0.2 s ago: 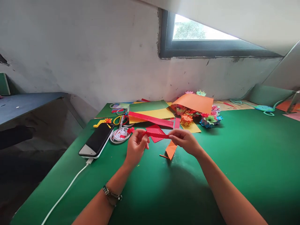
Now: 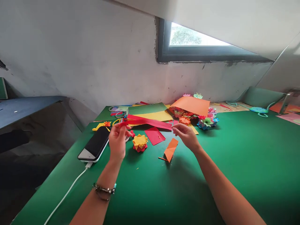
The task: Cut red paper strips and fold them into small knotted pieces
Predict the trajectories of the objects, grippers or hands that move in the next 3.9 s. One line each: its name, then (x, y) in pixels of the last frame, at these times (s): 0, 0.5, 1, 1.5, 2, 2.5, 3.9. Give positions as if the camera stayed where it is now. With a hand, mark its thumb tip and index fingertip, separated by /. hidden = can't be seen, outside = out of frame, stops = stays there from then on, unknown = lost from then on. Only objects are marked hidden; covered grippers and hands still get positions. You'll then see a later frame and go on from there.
narrow red paper strip: (135, 122) (127, 119) stops
wide red paper strip: (151, 122) (151, 123) (164, 123) (159, 164) (162, 171) (158, 181) (155, 176)
left hand: (127, 125)/(123, 126) (114, 118)/(111, 116) (142, 126)/(137, 117) (157, 155)/(163, 150) (144, 167)/(150, 166) (143, 188)/(145, 186) (162, 182)/(154, 183)
right hand: (171, 128)/(170, 130) (166, 126)/(164, 129) (170, 131)/(164, 130) (166, 186)/(163, 154) (174, 173)/(172, 160) (169, 187)/(170, 190) (179, 183)/(181, 189)

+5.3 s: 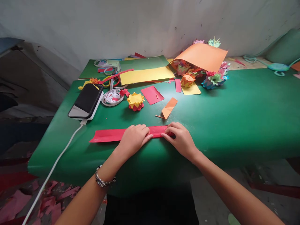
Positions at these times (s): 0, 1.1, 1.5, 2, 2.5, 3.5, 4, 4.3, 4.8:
left hand: (151, 135)/(145, 137) (152, 136)/(144, 139) (150, 135)/(139, 139) (150, 135)/(138, 139) (154, 135)/(143, 139) (139, 136)/(132, 142) (139, 138)/(130, 142) (131, 141)/(119, 146) (125, 144)/(114, 147)
right hand: (162, 133)/(166, 137) (167, 132)/(171, 137) (167, 131)/(172, 136) (177, 131)/(178, 136) (159, 143)/(154, 135) (156, 144)/(151, 139) (142, 138)/(144, 139) stops

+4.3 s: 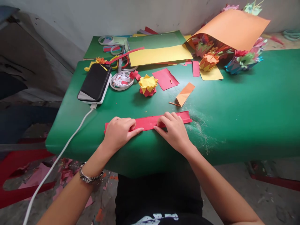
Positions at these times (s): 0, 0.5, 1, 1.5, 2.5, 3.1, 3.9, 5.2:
left hand: (143, 127)/(130, 132) (137, 130)/(125, 133) (137, 128)/(126, 132) (145, 127)/(135, 127) (124, 128)/(112, 134) (111, 130)/(97, 138) (150, 149)/(148, 130) (168, 147)/(165, 127)
right hand: (154, 126)/(159, 127) (155, 125)/(159, 126) (149, 125)/(154, 128) (149, 124)/(154, 127) (149, 124)/(154, 128) (149, 125)/(154, 128) (163, 124)/(167, 125) (177, 118)/(185, 123)

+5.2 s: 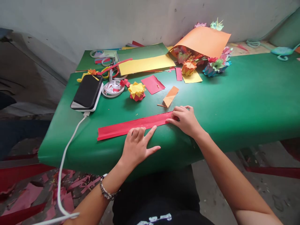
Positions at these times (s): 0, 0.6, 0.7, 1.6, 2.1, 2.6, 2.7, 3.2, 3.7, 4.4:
left hand: (159, 145)/(155, 127) (157, 143)/(154, 127) (157, 143)/(155, 127) (141, 129)/(141, 130) (121, 133)/(123, 133) (111, 135)/(116, 134) (109, 135)/(114, 133) (99, 138)/(107, 132) (95, 138)/(106, 131) (166, 128)/(164, 125)
right hand: (166, 118)/(173, 122) (162, 123)/(167, 119) (168, 121)/(173, 119) (156, 126)/(158, 124) (156, 126)/(158, 124) (131, 130)/(136, 125) (134, 129)/(138, 125) (163, 122)/(167, 119) (181, 115)/(180, 115) (171, 124)/(170, 124)

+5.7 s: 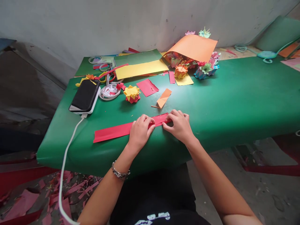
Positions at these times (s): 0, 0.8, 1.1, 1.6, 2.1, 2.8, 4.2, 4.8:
wide red paper strip: (134, 128) (133, 127) (132, 127) (132, 127) (133, 127) (131, 128) (128, 107) (151, 99)
left hand: (154, 125)/(154, 124) (136, 128)/(136, 128) (136, 129)/(136, 128) (136, 129)/(136, 129) (136, 129)/(136, 129) (95, 138)/(99, 133) (133, 104)/(140, 118) (107, 112)/(111, 127)
right hand: (164, 122)/(167, 124) (149, 125)/(151, 122) (149, 126)/(153, 123) (168, 121)/(172, 120) (165, 124)/(164, 123) (165, 125)/(164, 126) (176, 97)/(181, 118) (187, 90)/(194, 110)

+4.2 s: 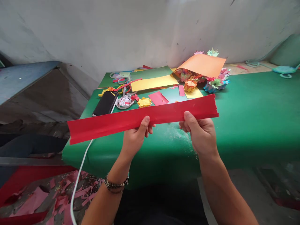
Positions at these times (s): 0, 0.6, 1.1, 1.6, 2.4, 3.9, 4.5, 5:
wide red paper strip: (145, 117) (164, 112) (164, 109) (165, 131) (163, 133) (161, 137) (168, 135) (170, 133)
left hand: (149, 115)/(153, 127) (127, 120)/(128, 133) (139, 132)/(142, 140) (147, 104)/(145, 98) (167, 108)/(163, 112) (163, 95)/(162, 99) stops
right hand: (186, 112)/(191, 129) (196, 106)/(203, 123) (199, 91)/(192, 103) (170, 95)/(172, 105) (166, 92)/(168, 92) (163, 95)/(166, 102) (159, 98)/(165, 103) (162, 97)/(169, 103)

